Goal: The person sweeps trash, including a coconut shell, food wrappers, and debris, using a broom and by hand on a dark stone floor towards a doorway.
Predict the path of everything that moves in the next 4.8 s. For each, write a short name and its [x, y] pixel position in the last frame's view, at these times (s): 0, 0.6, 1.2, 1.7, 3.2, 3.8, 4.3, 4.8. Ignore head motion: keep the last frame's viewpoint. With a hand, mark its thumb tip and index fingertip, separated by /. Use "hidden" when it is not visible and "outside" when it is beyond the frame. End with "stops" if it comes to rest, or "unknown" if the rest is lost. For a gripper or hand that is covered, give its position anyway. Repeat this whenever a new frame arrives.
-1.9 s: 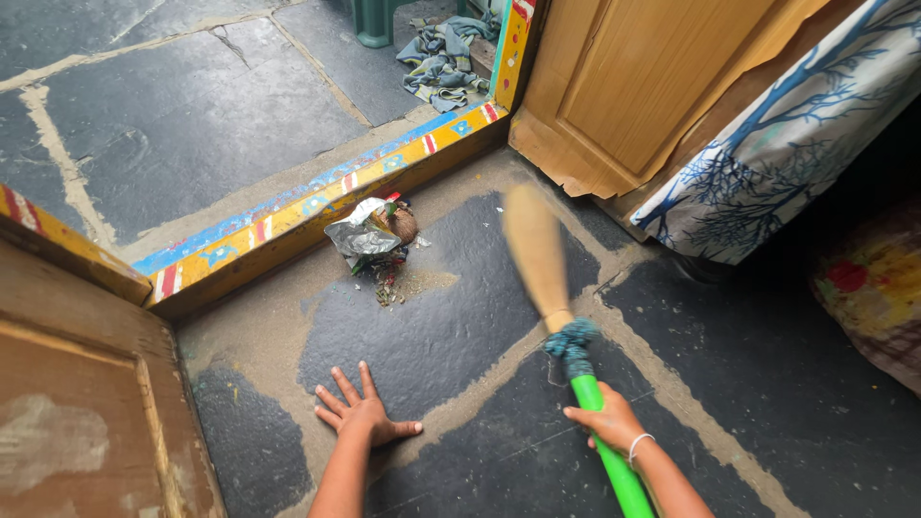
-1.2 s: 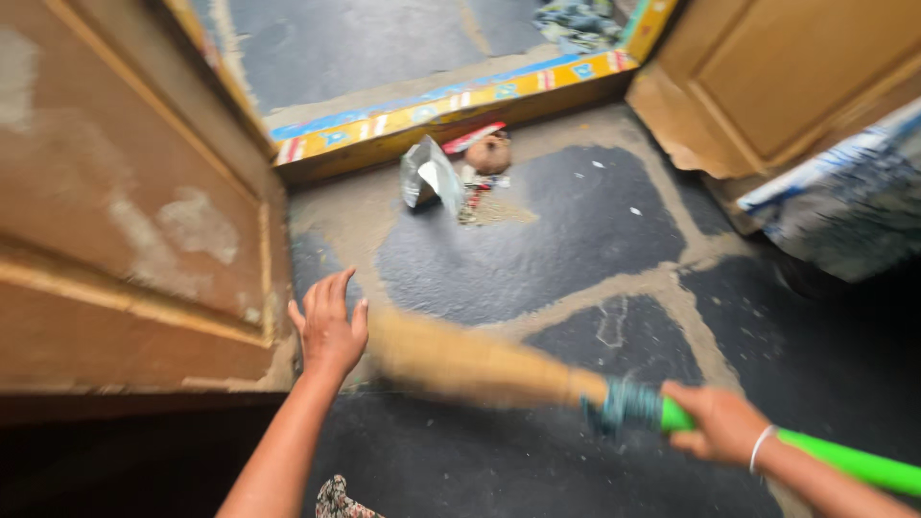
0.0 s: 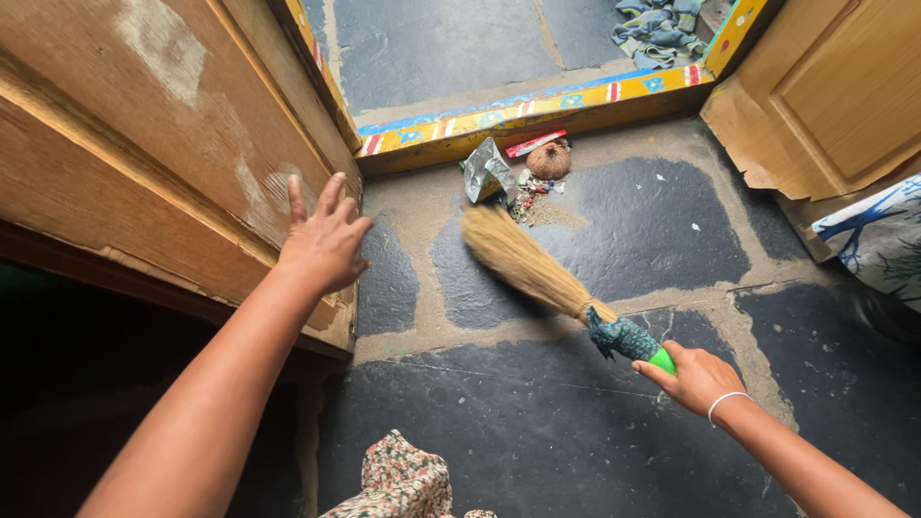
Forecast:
grass broom with green handle: [612, 331] [593, 315] [615, 259] [531, 259] [583, 346] [563, 381] [585, 240] [601, 299]
crumpled silver foil wrapper: [488, 173] [488, 173] [517, 123] [525, 155] stops
brown coconut shell: [548, 160] [548, 160] [562, 149] [566, 155] stops
red and white wrapper: [535, 144] [535, 144] [561, 121] [561, 133] stops
left hand: [366, 266]/[367, 224] [441, 160]/[443, 149] [474, 184]/[469, 162] [400, 156]/[391, 136] [373, 195]/[372, 188] [348, 208]/[352, 201] [352, 212]/[355, 206] [361, 231]/[366, 226]
right hand: [636, 368]/[669, 364] [615, 351]/[649, 346] [631, 289]/[666, 294] [547, 279]/[573, 268] [607, 358]/[625, 337] [582, 391]/[592, 352] [592, 262]/[628, 260] [619, 319]/[646, 304]

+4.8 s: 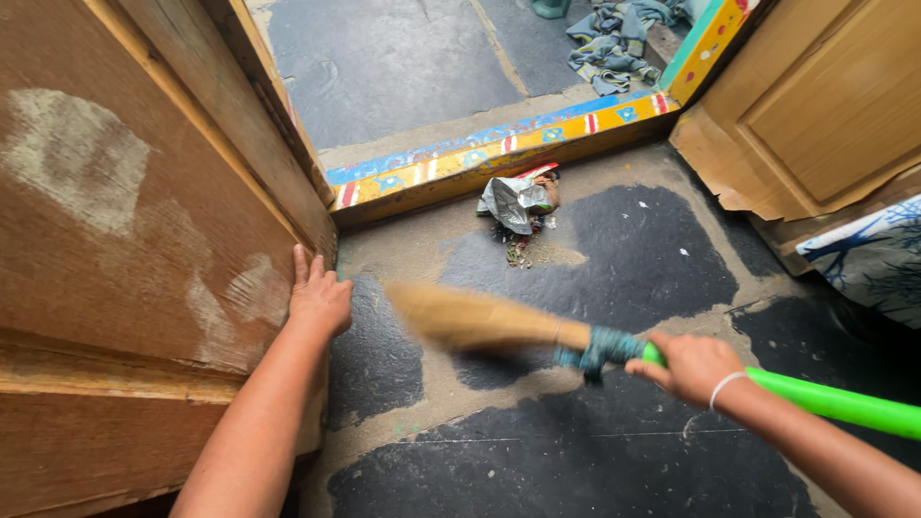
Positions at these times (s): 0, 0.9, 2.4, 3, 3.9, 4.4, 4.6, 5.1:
grass broom with green handle: [604, 345] [687, 330] [622, 430] [603, 400] [548, 363] [569, 274] [623, 281] [553, 348]
left hand: [337, 299]/[341, 290] [346, 312]/[352, 299] [350, 314]/[357, 298] [351, 310]/[357, 296] [347, 310]/[350, 301] [353, 309]/[360, 297] stops
right hand: [628, 367]/[649, 345] [708, 362]/[740, 349] [645, 452]/[651, 403] [631, 421]/[644, 385] [572, 379]/[591, 349] [576, 290]/[608, 286] [633, 301]/[672, 305] [575, 369]/[609, 353]

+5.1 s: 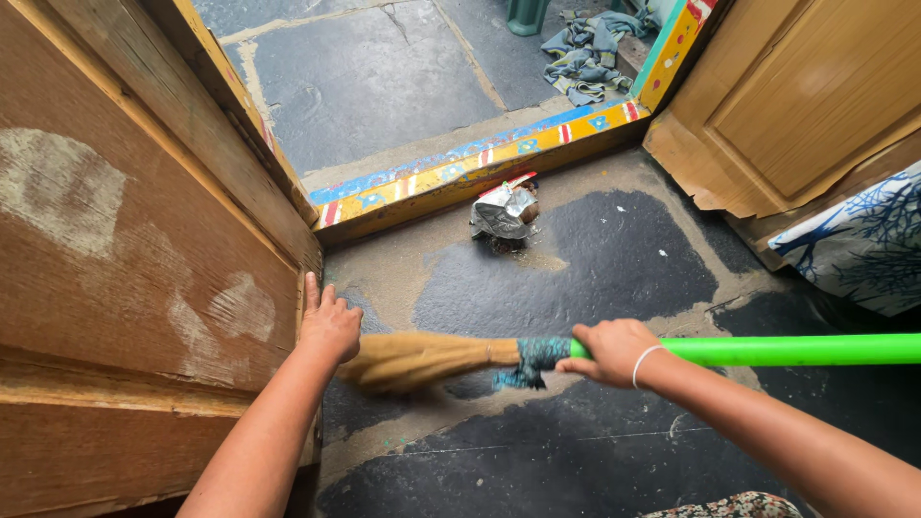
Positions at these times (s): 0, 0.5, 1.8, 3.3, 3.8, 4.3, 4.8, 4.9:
grass broom with green handle: [538, 353] [605, 415] [626, 383] [580, 290] [613, 394] [604, 300] [548, 332] [564, 298]
left hand: [346, 326]/[350, 316] [351, 322]/[356, 315] [351, 325]/[359, 309] [354, 331]/[363, 317] [365, 329]/[373, 319] [351, 349]/[351, 334] [368, 338]/[363, 314] [371, 336]/[368, 311]
right hand: [561, 372]/[594, 354] [633, 432]/[651, 407] [661, 408]/[683, 378] [587, 308]/[621, 309] [639, 421]/[671, 404] [619, 324]/[641, 323] [567, 347]/[578, 334] [582, 311]/[600, 313]

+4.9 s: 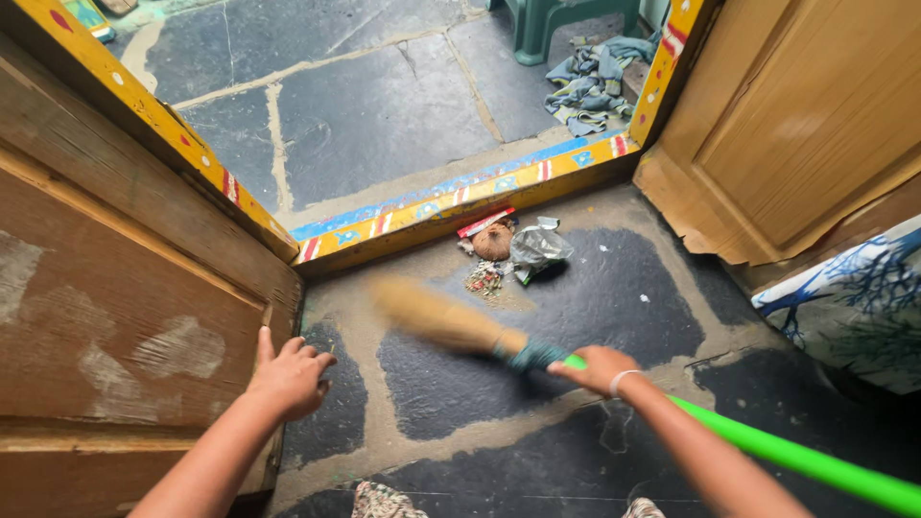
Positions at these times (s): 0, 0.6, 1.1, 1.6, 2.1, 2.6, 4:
grass broom with green handle: [535, 355] [581, 424] [535, 246] [525, 163] [623, 390] [562, 333] [535, 274]
crumpled silver foil wrapper: [538, 249] [538, 249] [538, 249] [538, 249] [538, 249] [538, 249] [544, 216]
left hand: [324, 388]/[328, 361] [393, 302]/[398, 282] [541, 318]/[564, 298] [546, 222]/[545, 195] [603, 411]/[586, 378] [553, 342]/[527, 326] [535, 280]/[509, 271]
right hand: [550, 372]/[576, 374] [598, 452]/[624, 449] [545, 297]/[513, 309] [711, 465]/[780, 477] [705, 499]/[782, 510] [709, 495]/[781, 502] [643, 432]/[740, 431]

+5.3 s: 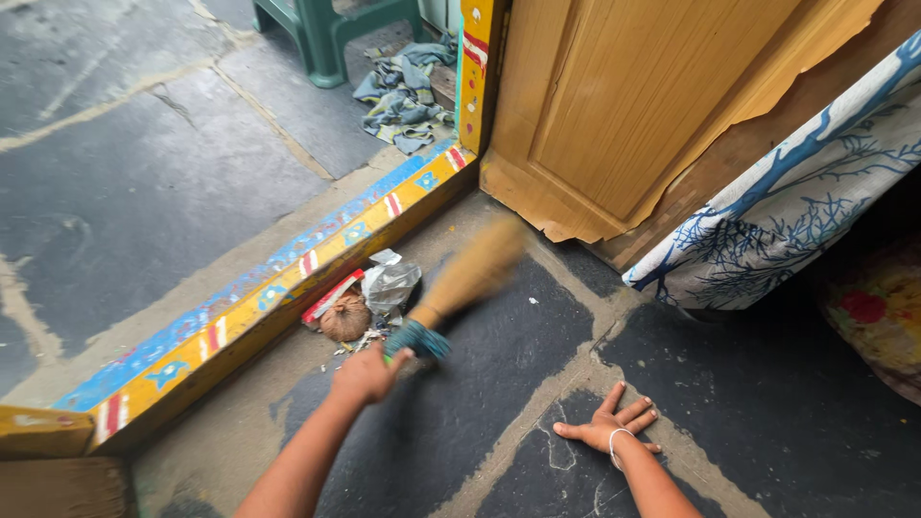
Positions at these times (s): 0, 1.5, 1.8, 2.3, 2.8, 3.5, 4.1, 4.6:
grass broom with green handle: [413, 335] [531, 419] outside [618, 473] [567, 438] outside [432, 394] [498, 414]
left hand: [410, 350]/[380, 351] [213, 468]/[197, 452] [172, 461]/[153, 441] [103, 472]/[73, 440] [181, 382]/[156, 357] [225, 380]/[202, 358] [206, 389]/[189, 375] [210, 382]/[191, 360]
right hand: [555, 426]/[621, 386] [547, 440]/[561, 407] outside/[627, 509] [643, 505]/[633, 442] [597, 470]/[593, 420] outside/[507, 511] [445, 414]/[472, 377] [523, 446]/[552, 407]

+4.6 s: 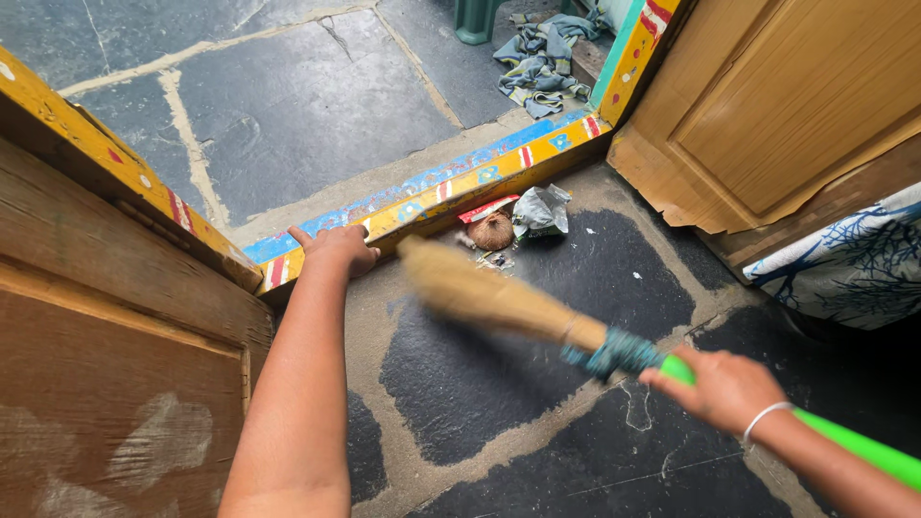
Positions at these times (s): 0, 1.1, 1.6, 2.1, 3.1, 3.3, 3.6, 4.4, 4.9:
grass broom with green handle: [622, 350] [592, 476] [568, 475] [495, 401] [607, 463] [605, 425] [606, 369] [537, 310] [622, 369]
left hand: [375, 254]/[359, 235] [362, 254]/[351, 237] [350, 257]/[344, 244] [331, 271]/[323, 259] [358, 270]/[359, 259] [309, 285]/[312, 273] [280, 312]/[280, 295] [323, 285]/[327, 273] [345, 274]/[347, 262]
right hand: [647, 379]/[675, 360] [627, 494]/[630, 441] [603, 487]/[606, 436] [519, 411]/[532, 375] [641, 474]/[656, 448] [633, 438]/[644, 400] [638, 397]/[653, 369] [554, 325]/[578, 305] [657, 399]/[683, 380]

